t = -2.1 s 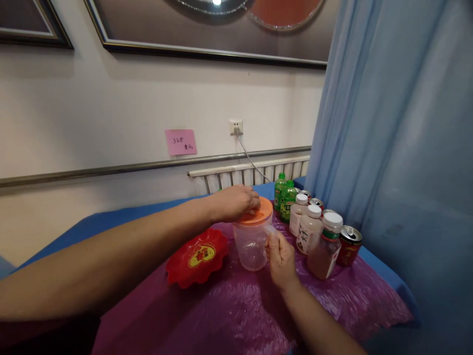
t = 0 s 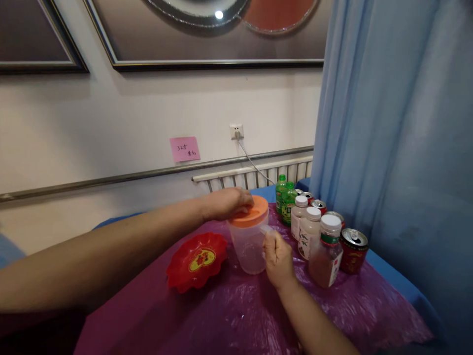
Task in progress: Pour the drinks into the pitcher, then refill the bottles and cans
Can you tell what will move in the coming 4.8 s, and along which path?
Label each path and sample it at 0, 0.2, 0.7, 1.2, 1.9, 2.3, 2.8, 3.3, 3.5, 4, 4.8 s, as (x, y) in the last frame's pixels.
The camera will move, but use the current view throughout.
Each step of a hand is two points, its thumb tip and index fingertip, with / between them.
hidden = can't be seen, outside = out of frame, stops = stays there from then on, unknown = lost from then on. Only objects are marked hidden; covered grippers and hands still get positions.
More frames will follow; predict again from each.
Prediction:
orange pitcher lid: (249, 211) (243, 192) (130, 266) (126, 290) stops
red scalloped plate: (197, 261) (197, 261) (197, 261) (197, 261) (201, 262) (181, 259) (189, 198) (231, 182) (235, 180) (237, 180) (182, 273)
left hand: (249, 208)/(249, 212) (236, 190)/(238, 192) (136, 269)/(139, 269) (112, 307)/(101, 317) (186, 269)/(179, 281) (160, 264)/(159, 269) (163, 196)/(166, 198) (205, 171)/(208, 166) (208, 169)/(210, 162) (208, 176)/(213, 164) (183, 278)/(184, 283)
right hand: (266, 235)/(266, 248) (267, 235)/(265, 247) (270, 239)/(267, 251) (274, 244)/(267, 250) (276, 250)/(270, 254) (279, 251)/(274, 254) (276, 250)/(269, 255) (274, 249)/(266, 255) (274, 248)/(266, 254) (274, 249)/(266, 255) (277, 254)/(274, 257)

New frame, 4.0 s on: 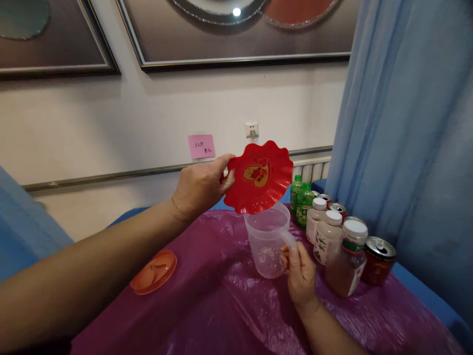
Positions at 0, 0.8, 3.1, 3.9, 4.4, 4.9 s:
red scalloped plate: (258, 177) (214, 260) stops
clear bottle with green neck band: (347, 262) (347, 262) (347, 262) (347, 259) (265, 318) (274, 310)
white cap of the green-banded bottle: (356, 228) (356, 228) (356, 228) (356, 228) (272, 274) (262, 251)
left hand: (228, 171)/(233, 160) (198, 269)/(199, 273) unknown
right hand: (291, 248)/(282, 254) (294, 254)/(290, 257) (323, 291)/(339, 272) (339, 263)/(355, 254) outside/(262, 293) (272, 332)/(273, 283)

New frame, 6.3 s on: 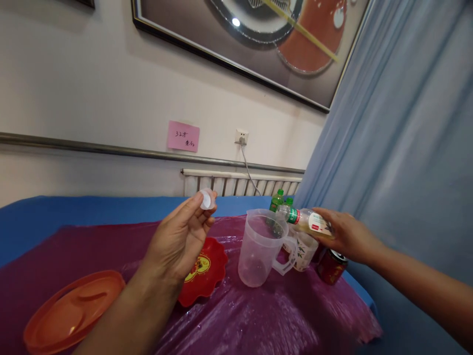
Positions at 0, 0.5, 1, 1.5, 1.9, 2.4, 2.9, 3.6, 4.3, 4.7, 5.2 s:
clear bottle with green neck band: (305, 233) (299, 215) (273, 215) (271, 216) (276, 214) (283, 212) (291, 219) (286, 284) (283, 287) (281, 288) (270, 300)
white cap of the green-banded bottle: (207, 200) (207, 199) (208, 197) (208, 196) (213, 199) (228, 207) (235, 210) (253, 256) (250, 261) stops
left hand: (206, 195)/(209, 192) (202, 194)/(207, 190) (202, 194)/(208, 191) (197, 194)/(205, 190) (205, 197)/(209, 194) (230, 211)/(228, 204) (240, 217)/(234, 205) (272, 265)/(273, 248) (274, 268)/(271, 257) (268, 271)/(281, 251) (275, 277)/(278, 251)

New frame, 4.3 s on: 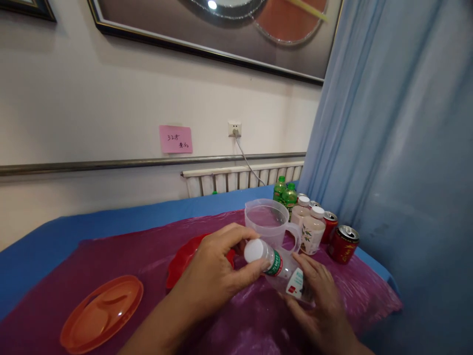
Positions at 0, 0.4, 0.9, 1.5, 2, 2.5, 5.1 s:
clear bottle with green neck band: (287, 274) (285, 275) (271, 289) (262, 302) (251, 301) (245, 319) (106, 215)
white cap of the green-banded bottle: (255, 251) (259, 251) (255, 249) (252, 255) (245, 244) (234, 271) (93, 186)
left hand: (268, 260)/(265, 248) (262, 264)/(274, 242) (264, 271)/(266, 244) (257, 273)/(271, 249) (246, 261)/(250, 227) (263, 309)/(277, 264) unknown
right hand: (292, 291)/(294, 258) (284, 295)/(290, 259) (268, 316)/(274, 266) (261, 334)/(261, 271) (259, 354)/(242, 280) (252, 353)/(229, 304) (302, 231)/(317, 222)

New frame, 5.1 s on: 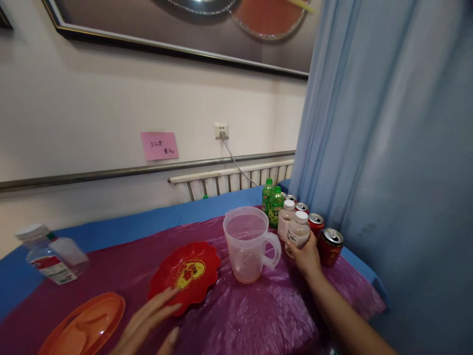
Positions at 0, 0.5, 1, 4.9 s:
tea bottle with white illustrated label: (297, 236) (301, 309) (279, 340) (249, 216)
white cap of the tea bottle: (302, 216) (295, 267) (260, 317) hidden
right hand: (288, 238)/(304, 227) (295, 328)/(291, 275) outside/(262, 301) (252, 210)/(243, 210)

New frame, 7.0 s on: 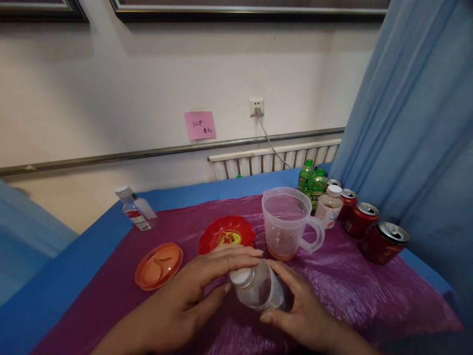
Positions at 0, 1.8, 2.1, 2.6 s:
tea bottle with white illustrated label: (262, 287) (120, 234) (122, 229) (122, 229)
white cap of the tea bottle: (242, 274) (100, 216) (103, 211) (103, 211)
left hand: (239, 285)/(258, 262) (126, 224)/(115, 226) unknown
right hand: (262, 317)/(257, 267) (296, 314)/(288, 301) (328, 238)/(336, 227) (316, 209)/(328, 207)

